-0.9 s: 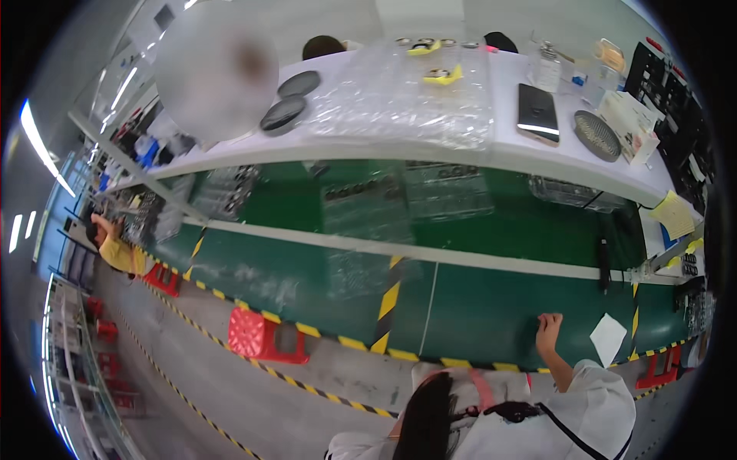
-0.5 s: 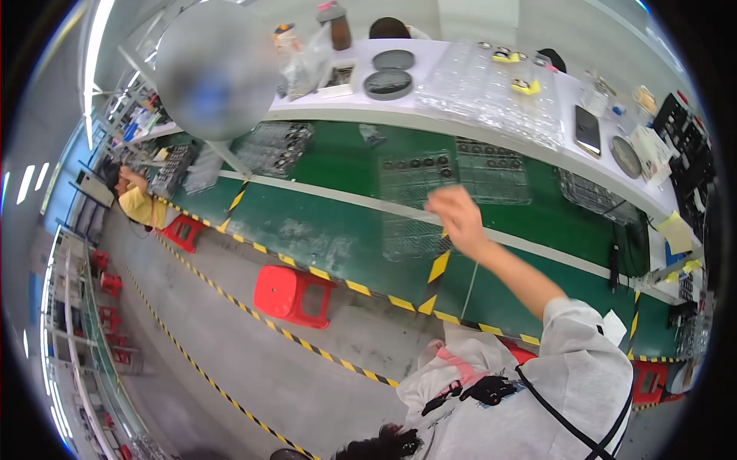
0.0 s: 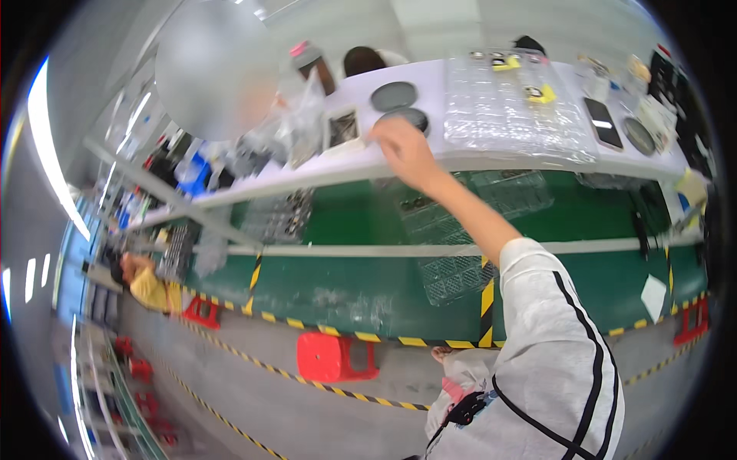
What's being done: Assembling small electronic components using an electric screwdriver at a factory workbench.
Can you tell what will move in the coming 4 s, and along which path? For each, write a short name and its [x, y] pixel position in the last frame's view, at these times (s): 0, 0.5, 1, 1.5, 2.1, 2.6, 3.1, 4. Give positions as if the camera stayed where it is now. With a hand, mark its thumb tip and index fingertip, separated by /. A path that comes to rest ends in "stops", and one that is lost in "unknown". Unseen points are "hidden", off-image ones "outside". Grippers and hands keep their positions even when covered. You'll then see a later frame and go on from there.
white wiping cloth: [654, 297] [654, 297] [654, 297] [654, 297] [654, 297] [655, 284] [659, 309] [658, 247]
left hand: [420, 395]/[419, 392] [394, 384]/[397, 382] [334, 412]/[337, 409] [309, 415]/[311, 412] [411, 353]/[411, 351] [567, 309]/[570, 297] [567, 312]/[569, 301] [562, 313]/[564, 302]
right hand: [389, 143]/[378, 139] [510, 399]/[509, 399] [446, 402]/[447, 404] [375, 370]/[377, 370] [582, 324]/[582, 322] [632, 291]/[643, 289] [644, 330]/[645, 330] [632, 270]/[640, 257]

